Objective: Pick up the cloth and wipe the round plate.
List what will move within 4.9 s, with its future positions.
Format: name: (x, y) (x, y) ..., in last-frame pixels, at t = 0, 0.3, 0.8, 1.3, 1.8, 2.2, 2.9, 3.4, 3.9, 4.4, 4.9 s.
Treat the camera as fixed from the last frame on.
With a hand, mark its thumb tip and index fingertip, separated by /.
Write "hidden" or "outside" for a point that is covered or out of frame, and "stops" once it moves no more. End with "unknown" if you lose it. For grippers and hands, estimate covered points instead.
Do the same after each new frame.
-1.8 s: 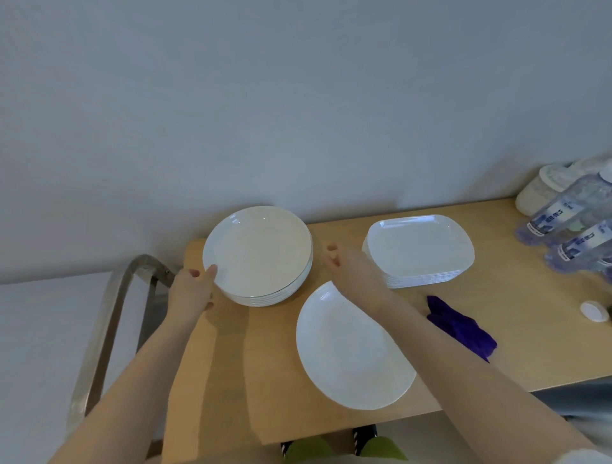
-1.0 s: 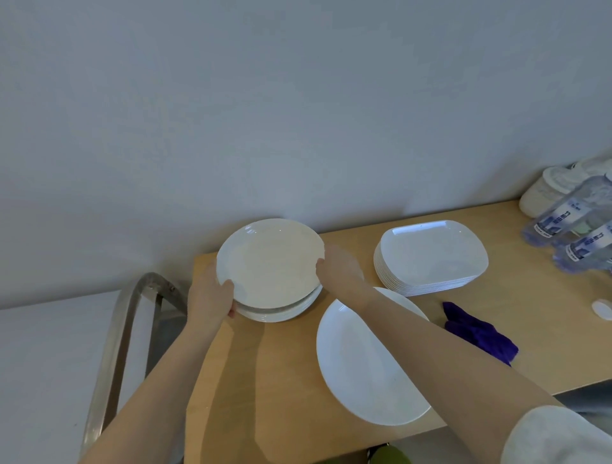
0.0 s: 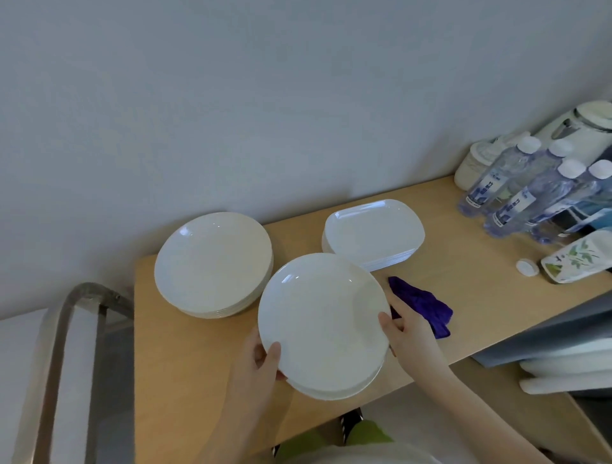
purple cloth: (423, 306) (423, 306) (423, 306) (407, 305) (334, 314) (332, 343) (279, 334) (317, 313) (296, 305) (315, 316) (283, 306)
round white plate: (324, 321) (323, 331) stops
left hand: (276, 342)/(277, 322) (271, 345)/(273, 332) (270, 342)/(276, 327) (272, 340)/(275, 324) (270, 341)/(278, 333) (268, 343)/(275, 337) (271, 347)/(280, 338) (271, 344)/(278, 328) (269, 343)/(279, 340) (270, 343)/(280, 328) (268, 344)/(277, 333)
right hand: (381, 312)/(369, 288) (375, 326)/(368, 321) (374, 327)/(384, 307) (408, 314)/(414, 292) (333, 326)/(325, 324) (332, 356)/(332, 322) (282, 346)/(279, 314) (317, 325)/(327, 300) (298, 299)/(305, 306) (315, 316)/(320, 309) (286, 313)/(286, 288)

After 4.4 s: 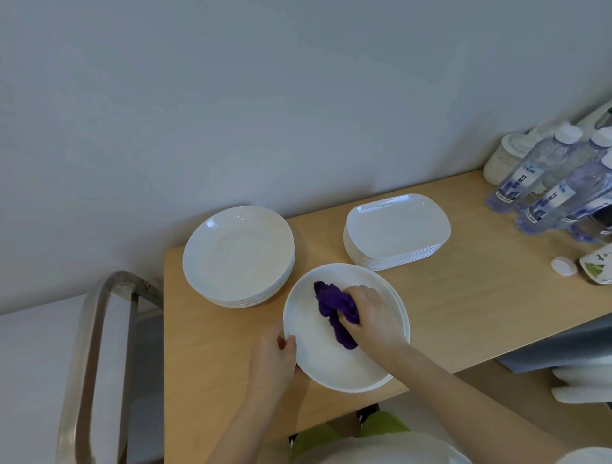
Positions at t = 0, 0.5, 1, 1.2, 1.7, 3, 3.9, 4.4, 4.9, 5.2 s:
purple cloth: (337, 308) (306, 297) (334, 339) (348, 289) (300, 341) (311, 350) (424, 291) (433, 300) stops
left hand: (292, 333)/(302, 318) (290, 334)/(299, 324) (283, 329)/(292, 310) (291, 316)/(295, 305) (278, 308)/(293, 310) (288, 323)/(298, 295) (265, 310)/(271, 315) (186, 281)/(173, 283) (192, 278)/(194, 270) (191, 279)/(196, 266)
right hand: (336, 309)/(341, 302) (308, 305)/(308, 280) (337, 345)/(327, 312) (354, 297)/(356, 271) (294, 358)/(294, 320) (306, 370)/(306, 345) (427, 302)/(429, 281) (377, 262)/(375, 261) (286, 246)/(294, 238) (294, 242)/(291, 245)

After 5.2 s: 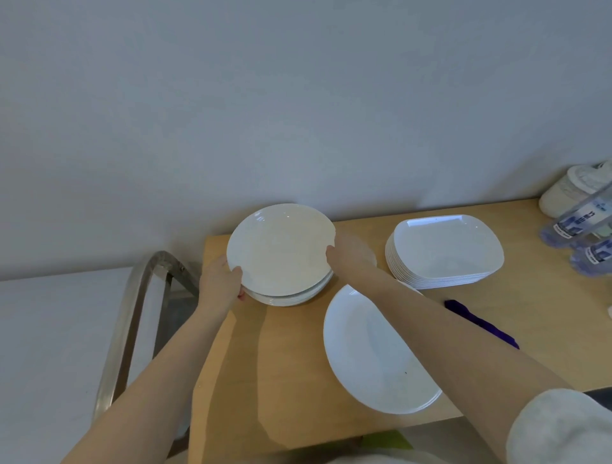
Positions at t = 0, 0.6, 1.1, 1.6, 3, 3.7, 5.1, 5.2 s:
purple cloth: (481, 323) (481, 323) (481, 323) (481, 323) (390, 350) (339, 336) (379, 379) (392, 364)
round white plate: (281, 250) (337, 276) (384, 335) (384, 340) stops
left hand: (234, 270)/(238, 258) (286, 292)/(280, 262) (326, 343)/(333, 316) (329, 341)/(333, 314) (336, 344)/(342, 309) (335, 347)/(339, 318) (337, 346)/(340, 312) (333, 346)/(336, 310)
right hand: (339, 248)/(334, 250) (397, 276)/(390, 260) (441, 343)/(439, 320) (437, 346)/(452, 324) (404, 394)/(392, 352) (335, 349)/(334, 326) (387, 394)/(375, 381) (405, 389)/(392, 369)

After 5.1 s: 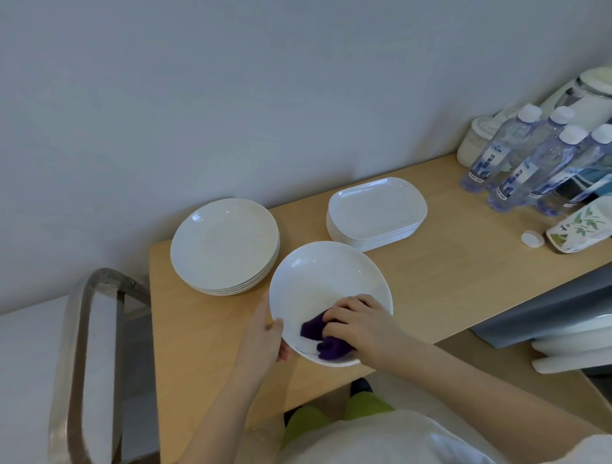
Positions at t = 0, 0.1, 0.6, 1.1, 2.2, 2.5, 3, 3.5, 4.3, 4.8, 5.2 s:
purple cloth: (327, 337) (337, 322) (284, 271) (303, 269) (320, 351) (360, 308) (428, 286) (373, 263) stops
left hand: (286, 317)/(284, 285) (282, 318)/(281, 285) (277, 319)/(277, 282) (279, 318)/(280, 284) (288, 318)/(276, 285) (284, 318)/(272, 286) (277, 307)/(278, 281) (269, 302)/(282, 289) (224, 291)/(229, 300) (186, 270)/(176, 275) (178, 283)/(185, 279)
right hand: (339, 350)/(326, 341) (356, 341)/(341, 327) (298, 278)/(290, 255) (315, 269)/(300, 251) (313, 342)/(305, 311) (360, 295)/(346, 277) (420, 287)/(412, 267) (374, 297)/(381, 266) (359, 261)/(359, 251) (271, 234)/(277, 229) (278, 238)/(276, 241)

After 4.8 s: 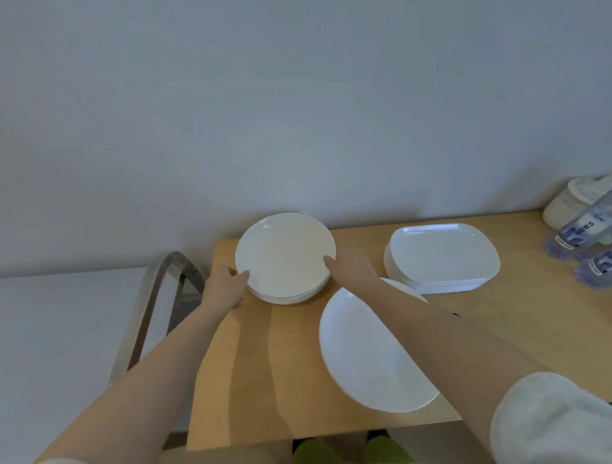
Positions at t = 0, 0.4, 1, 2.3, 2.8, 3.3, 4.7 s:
purple cloth: (456, 316) (456, 316) (456, 316) (478, 338) (491, 304) (409, 335) (355, 312)
round white plate: (285, 255) (284, 255) (298, 252) (382, 338) stops
left hand: (246, 271)/(235, 273) (236, 281)/(242, 279) (254, 280)/(258, 261) (328, 347)/(347, 327) (325, 345)/(337, 308) (333, 348)/(341, 308) (326, 349)/(333, 307)
right hand: (329, 255)/(335, 251) (334, 261)/(332, 264) (356, 258)/(350, 260) (459, 358)/(475, 330) (444, 315)/(431, 290) (401, 354)/(400, 321) (344, 324)/(339, 293)

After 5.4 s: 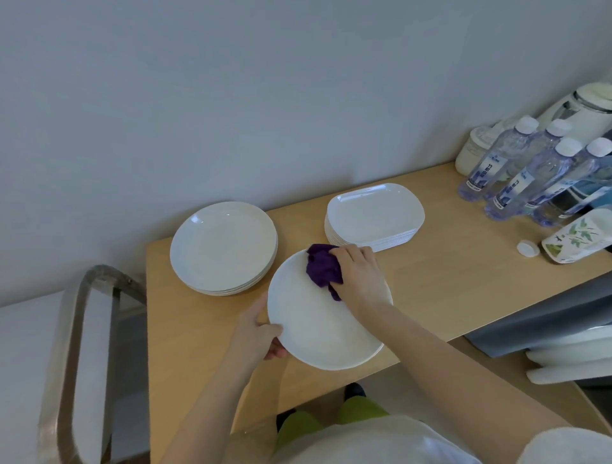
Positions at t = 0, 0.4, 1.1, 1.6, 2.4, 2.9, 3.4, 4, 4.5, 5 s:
purple cloth: (323, 267) (284, 305) (335, 277) (283, 309) (322, 269) (297, 296) (406, 260) (403, 284) (401, 266) (401, 266)
left hand: (281, 327)/(278, 286) (282, 328)/(284, 296) (281, 328)/(279, 287) (281, 331)/(281, 292) (283, 325)/(275, 287) (284, 317)/(273, 292) (181, 287)/(181, 283) (198, 278)/(183, 276) (191, 286)/(195, 283) (185, 281)/(189, 263)
right hand: (332, 279)/(331, 254) (285, 319)/(284, 289) (339, 283)/(349, 261) (282, 315)/(281, 292) (330, 279)/(333, 251) (302, 301)/(298, 289) (409, 263)/(403, 255) (400, 288)/(411, 276) (270, 233)/(269, 228) (275, 237)/(272, 232)

